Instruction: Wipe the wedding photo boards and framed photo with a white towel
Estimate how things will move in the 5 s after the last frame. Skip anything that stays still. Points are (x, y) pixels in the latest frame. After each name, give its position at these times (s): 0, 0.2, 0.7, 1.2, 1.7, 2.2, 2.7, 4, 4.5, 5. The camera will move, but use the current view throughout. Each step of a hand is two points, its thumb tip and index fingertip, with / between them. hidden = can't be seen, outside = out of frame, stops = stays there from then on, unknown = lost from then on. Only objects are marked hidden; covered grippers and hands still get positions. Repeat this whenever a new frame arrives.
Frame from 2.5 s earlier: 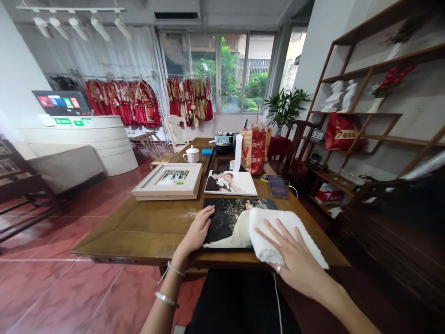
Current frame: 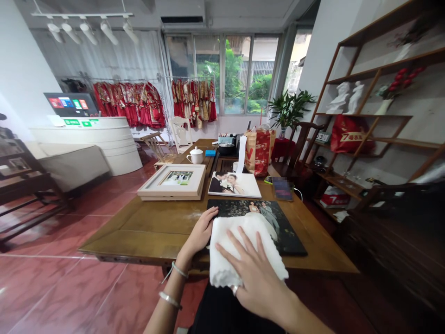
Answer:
white towel: (245, 250) (257, 231) (245, 207) (266, 224) (250, 221) (278, 212) (281, 218) (270, 235) (256, 213) (264, 209)
right hand: (240, 282)/(217, 243) (256, 254)/(233, 227) (235, 225)/(225, 206) (264, 244)/(243, 218) (244, 243)/(229, 217) (266, 224)/(256, 206) (275, 235)/(258, 213) (265, 256)/(247, 231) (238, 231)/(234, 210) (255, 226)/(244, 207)

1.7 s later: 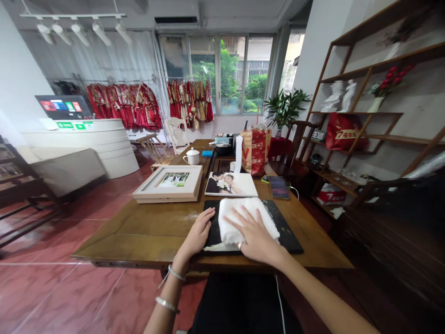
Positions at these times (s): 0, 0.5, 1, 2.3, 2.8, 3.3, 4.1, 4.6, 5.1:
white towel: (246, 221) (274, 211) (276, 217) (266, 234) (252, 213) (260, 209) (275, 224) (239, 236) (283, 226)
right hand: (241, 243)/(225, 218) (262, 223)/(252, 206) (271, 235)/(254, 213) (261, 256)/(243, 231) (234, 232)/(230, 211) (251, 226)/(240, 207) (263, 239)/(252, 219) (225, 263)/(214, 231) (267, 235)/(259, 220)

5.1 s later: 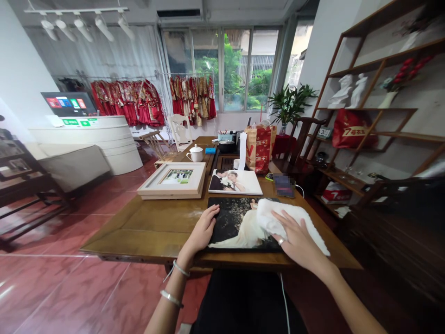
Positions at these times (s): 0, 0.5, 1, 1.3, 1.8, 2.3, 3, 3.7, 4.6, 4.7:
white towel: (290, 225) (230, 198) (264, 201) (257, 207) (264, 227) (246, 211) (266, 201) (282, 210) (289, 224) (285, 212)
right hand: (273, 233)/(265, 218) (214, 196)/(220, 197) (247, 200)/(249, 196) (239, 218)/(238, 207) (254, 245)/(242, 224) (234, 231)/(226, 210) (250, 211)/(246, 198) (265, 219)/(260, 205) (274, 238)/(263, 217) (269, 222)/(261, 206)

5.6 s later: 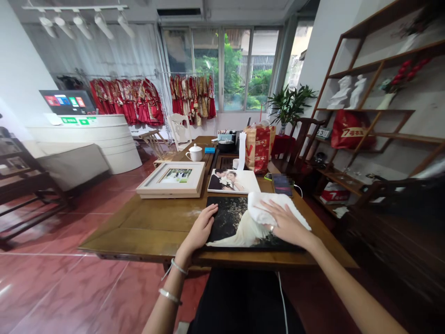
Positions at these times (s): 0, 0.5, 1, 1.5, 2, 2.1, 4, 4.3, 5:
white towel: (276, 210) (277, 207) (273, 217) (268, 210) (260, 213) (256, 201) (224, 195) (230, 206) (249, 240)
right hand: (264, 224)/(255, 206) (263, 219)/(257, 202) (262, 236)/(253, 213) (257, 226)/(250, 207) (249, 230)/(239, 210) (242, 213)/(237, 199) (206, 195)/(213, 195) unknown

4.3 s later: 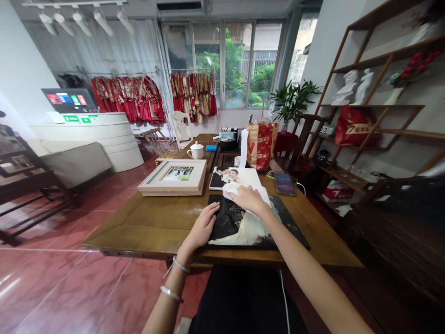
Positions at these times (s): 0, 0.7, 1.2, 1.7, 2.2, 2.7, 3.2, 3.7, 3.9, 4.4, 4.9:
white towel: (231, 203) (251, 238) (277, 202) (253, 241) (268, 199) (254, 230) (254, 198) (279, 222) (278, 203) (256, 240) (272, 196)

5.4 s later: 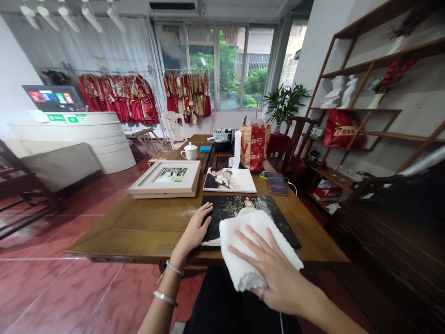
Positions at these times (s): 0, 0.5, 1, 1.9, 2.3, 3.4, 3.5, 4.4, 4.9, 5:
white towel: (269, 200) (274, 205) (246, 225) (238, 218) (271, 225) (270, 201) (261, 198) (268, 201) (242, 238) (251, 238)

